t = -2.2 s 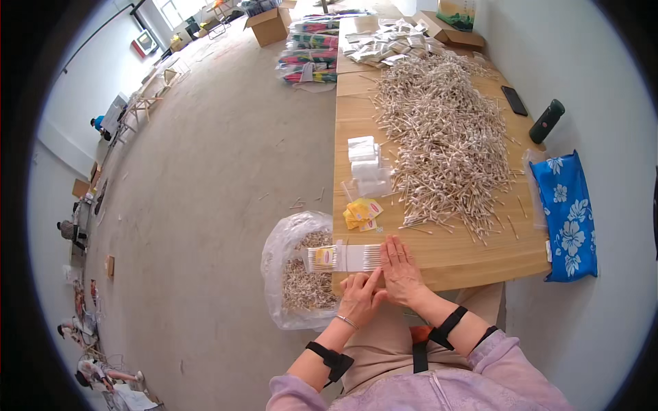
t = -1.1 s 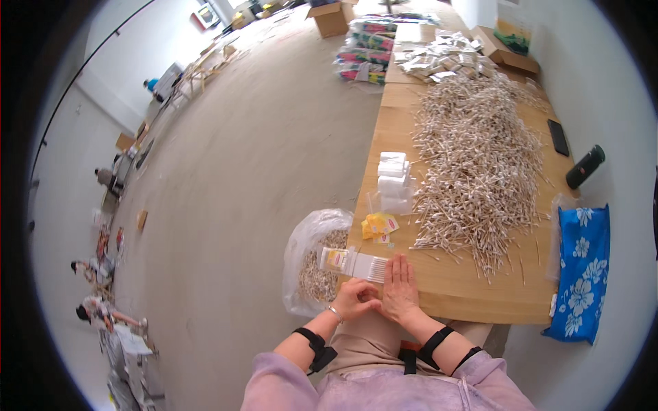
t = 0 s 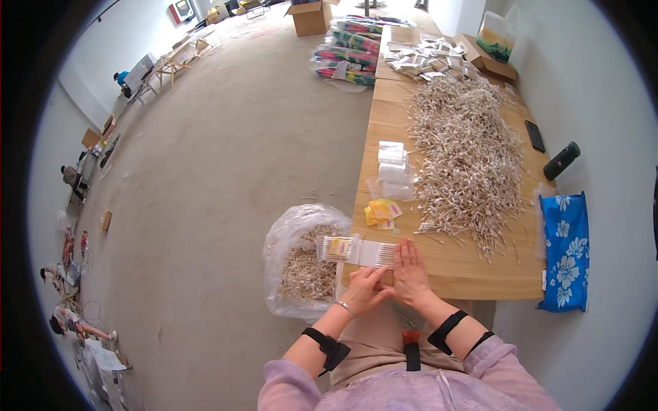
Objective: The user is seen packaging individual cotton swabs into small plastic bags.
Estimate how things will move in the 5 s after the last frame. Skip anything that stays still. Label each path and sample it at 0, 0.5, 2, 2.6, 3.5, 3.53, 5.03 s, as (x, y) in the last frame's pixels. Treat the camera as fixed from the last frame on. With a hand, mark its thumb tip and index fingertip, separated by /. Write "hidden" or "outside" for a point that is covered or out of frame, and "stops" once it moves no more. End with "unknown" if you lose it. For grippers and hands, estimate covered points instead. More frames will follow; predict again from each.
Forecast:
left hand: (390, 293)/(388, 268) (389, 301)/(389, 269) stops

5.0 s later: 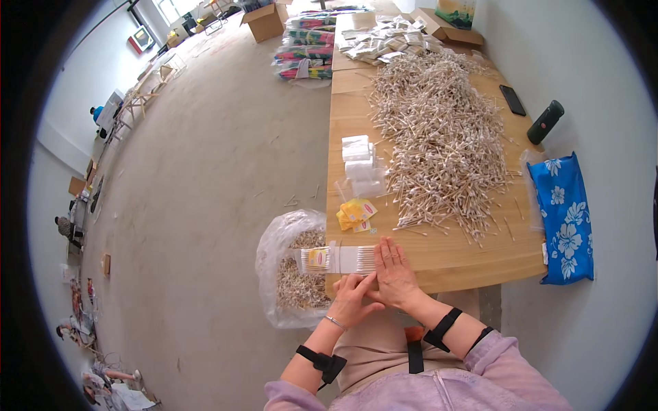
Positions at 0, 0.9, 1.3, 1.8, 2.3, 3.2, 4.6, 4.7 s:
left hand: (381, 308)/(376, 274) (381, 306)/(375, 275) (345, 275)/(342, 268) (367, 291)/(367, 283) (373, 295)/(369, 273) (375, 292)/(369, 269) stops

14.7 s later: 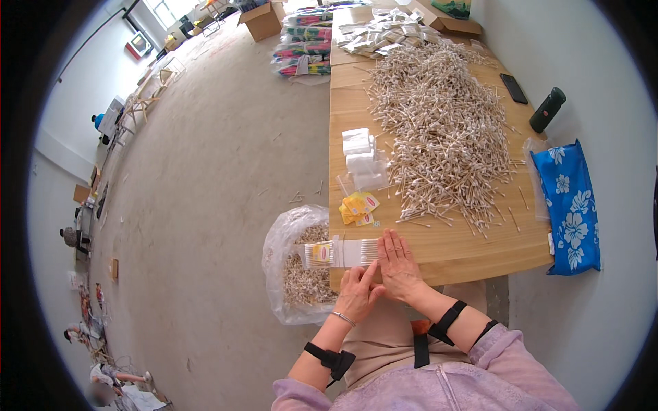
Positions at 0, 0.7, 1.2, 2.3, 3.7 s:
left hand: (382, 290)/(375, 261) (382, 283)/(370, 254) (382, 279)/(369, 250) (375, 272)/(364, 241) (372, 270)/(357, 243)
right hand: (374, 279)/(383, 238) (378, 278)/(382, 238) (378, 278)/(383, 238) (374, 278)/(382, 238) (382, 241)/(384, 240)

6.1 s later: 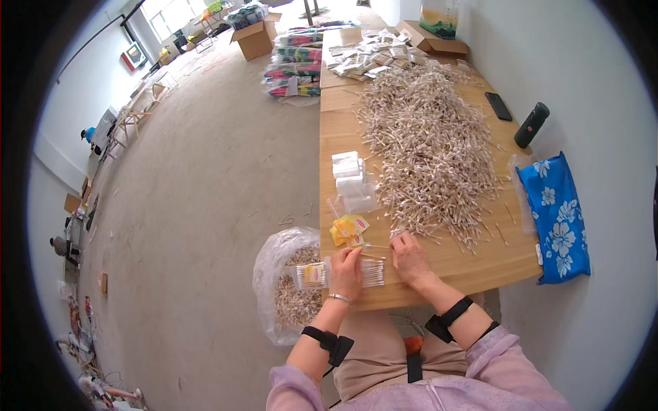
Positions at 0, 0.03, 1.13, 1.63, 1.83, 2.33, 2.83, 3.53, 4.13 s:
left hand: (357, 262)/(358, 247) (357, 260)/(358, 247) (268, 295)/(262, 287) (340, 261)/(336, 247) (338, 258)/(337, 244) (332, 259)/(337, 246) stops
right hand: (394, 249)/(393, 245) (394, 250)/(393, 245) (380, 250)/(379, 250) (379, 263)/(373, 255) (380, 261)/(379, 247) (369, 270)/(363, 252) (366, 277)/(369, 247) (361, 287)/(364, 253) (368, 270)/(370, 245)

